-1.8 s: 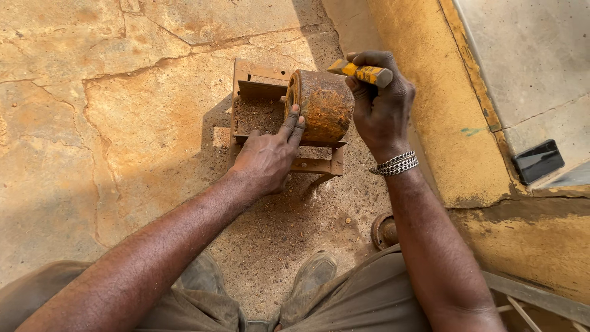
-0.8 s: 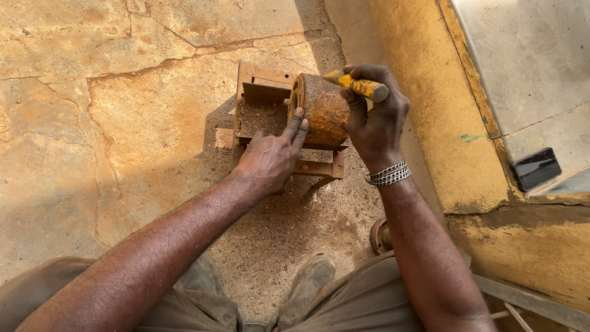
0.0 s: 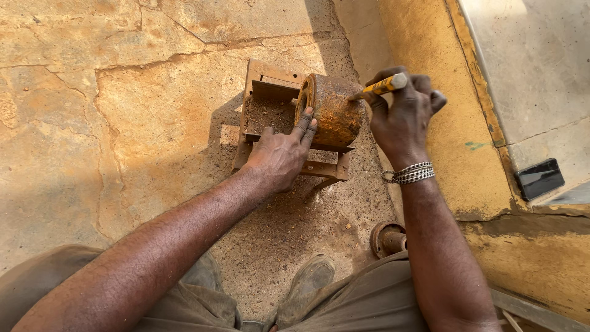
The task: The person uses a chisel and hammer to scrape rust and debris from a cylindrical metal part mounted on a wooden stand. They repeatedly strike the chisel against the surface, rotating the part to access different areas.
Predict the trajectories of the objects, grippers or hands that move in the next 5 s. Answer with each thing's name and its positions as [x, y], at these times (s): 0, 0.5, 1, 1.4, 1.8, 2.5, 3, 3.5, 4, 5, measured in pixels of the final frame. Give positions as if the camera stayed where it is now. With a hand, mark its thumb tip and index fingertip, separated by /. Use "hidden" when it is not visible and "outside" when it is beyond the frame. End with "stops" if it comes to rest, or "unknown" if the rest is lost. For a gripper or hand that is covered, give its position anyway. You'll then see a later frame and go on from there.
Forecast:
yellow metal chisel: [379, 88] [383, 89] [393, 87] [390, 82] [389, 81] [387, 83] [385, 84] [397, 84] [400, 85] [411, 87]
left hand: [292, 158]/[312, 122] [293, 156]/[311, 121] [297, 156]/[312, 123] [300, 159]/[309, 125] [283, 151]/[298, 126] [302, 157]/[311, 118] [294, 151]/[314, 117] [302, 150]/[311, 119] stops
right hand: [368, 91]/[377, 77] [370, 87]/[377, 77] [376, 87]/[386, 78] [372, 84]/[384, 77] [376, 86]/[388, 74] [376, 80]/[382, 72] [376, 86]/[388, 77] [386, 82]/[397, 76] [388, 81]/[400, 81] [395, 76]/[402, 77]

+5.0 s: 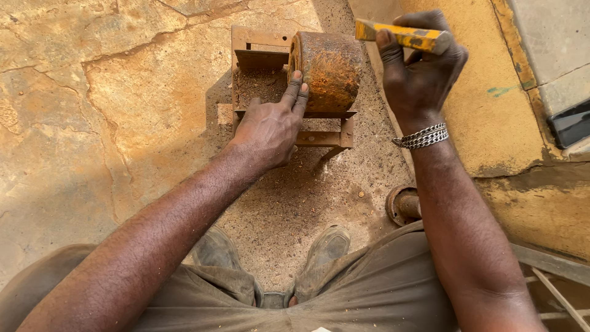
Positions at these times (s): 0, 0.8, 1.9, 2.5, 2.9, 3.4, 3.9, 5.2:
yellow metal chisel: [403, 36] [410, 51] [383, 62] [393, 58] [396, 60] [401, 58] [399, 51] [373, 54]
right hand: [382, 26]/[391, 26] [392, 35]/[400, 37] [364, 57]/[380, 57] [375, 58]/[386, 57] [374, 55]/[386, 51] [381, 54]/[397, 47] [381, 52]/[396, 48] [365, 59]/[391, 22]

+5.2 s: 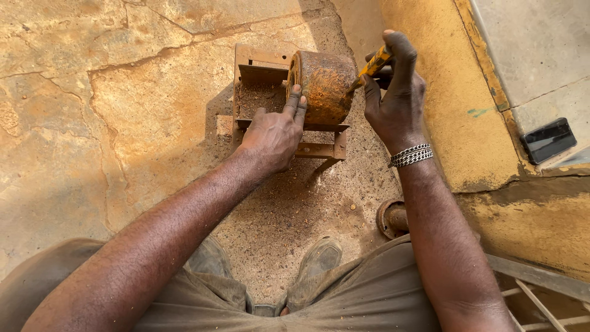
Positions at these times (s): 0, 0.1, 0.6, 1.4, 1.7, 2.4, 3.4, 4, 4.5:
yellow metal chisel: [371, 67] [372, 66] [412, 61] [389, 62] [391, 56] [390, 53] [371, 59] [380, 50] [373, 54]
left hand: [292, 126]/[303, 96] [292, 127]/[303, 97] [290, 126]/[302, 96] [293, 127]/[304, 98] [293, 127]/[304, 98] [275, 125]/[296, 114] [297, 132]/[305, 100] [289, 133]/[304, 100] [290, 133]/[304, 100]
right hand: [363, 71]/[388, 39] [360, 74]/[388, 43] [400, 63]/[442, 52] [383, 59]/[407, 54] [386, 52]/[409, 48] [385, 43]/[404, 30] [371, 54]/[387, 31] [376, 46]/[393, 35] [368, 49]/[387, 36]

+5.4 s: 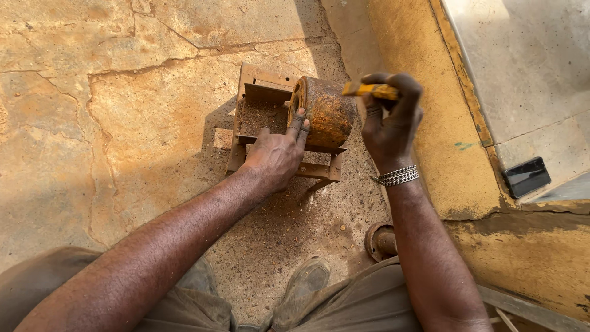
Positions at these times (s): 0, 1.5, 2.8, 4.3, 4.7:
yellow metal chisel: [372, 90] [376, 78] [371, 79] [363, 87] [375, 77]
right hand: [371, 82]/[389, 79] [372, 75]/[389, 69] [365, 75]/[383, 66] [361, 81]/[378, 68] [374, 73]/[395, 73]

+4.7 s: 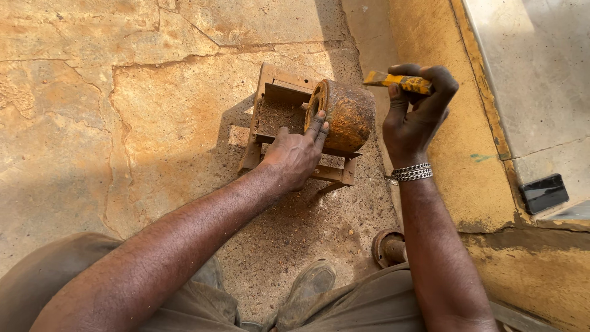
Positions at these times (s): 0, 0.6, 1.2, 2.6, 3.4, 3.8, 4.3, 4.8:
yellow metal chisel: [398, 82] [376, 90] [380, 83] [397, 91] [403, 95] [399, 98] [394, 98] [391, 103]
right hand: [397, 78]/[419, 78] [382, 83]/[396, 76] [380, 74]/[396, 67] [395, 87]/[417, 86] [405, 82]/[426, 82] [397, 89]/[415, 83] [391, 86]/[410, 78] [392, 96]/[409, 88]

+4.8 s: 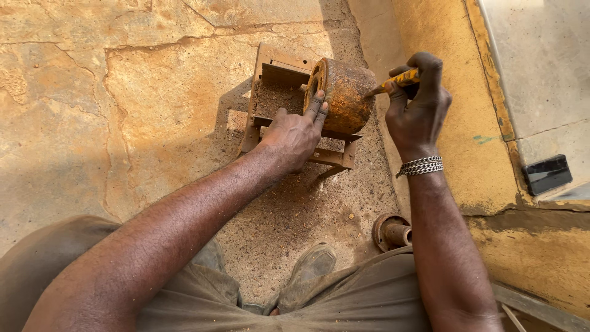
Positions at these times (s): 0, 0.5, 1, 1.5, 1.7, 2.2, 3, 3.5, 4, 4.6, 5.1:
yellow metal chisel: [395, 82] [388, 87] [378, 96] [393, 89] [396, 86] [399, 83] [406, 82] [398, 77] [393, 77] [394, 79] [384, 106]
left hand: [307, 137]/[323, 104] [309, 135]/[325, 104] [307, 135]/[324, 105] [297, 129]/[320, 110] [306, 130]/[318, 103] [305, 134]/[320, 102] [306, 134]/[323, 104] [305, 133]/[322, 103] [306, 138]/[322, 105] [305, 134]/[322, 104] [301, 161]/[325, 124]
right hand: [396, 75]/[414, 65] [392, 78]/[413, 72] [376, 88]/[394, 81] [391, 83]/[409, 76] [390, 84]/[412, 78] [392, 80]/[414, 74] [400, 81]/[422, 74] [391, 75]/[413, 67] [384, 72]/[404, 65] [390, 72]/[415, 65] [376, 107]/[400, 85]

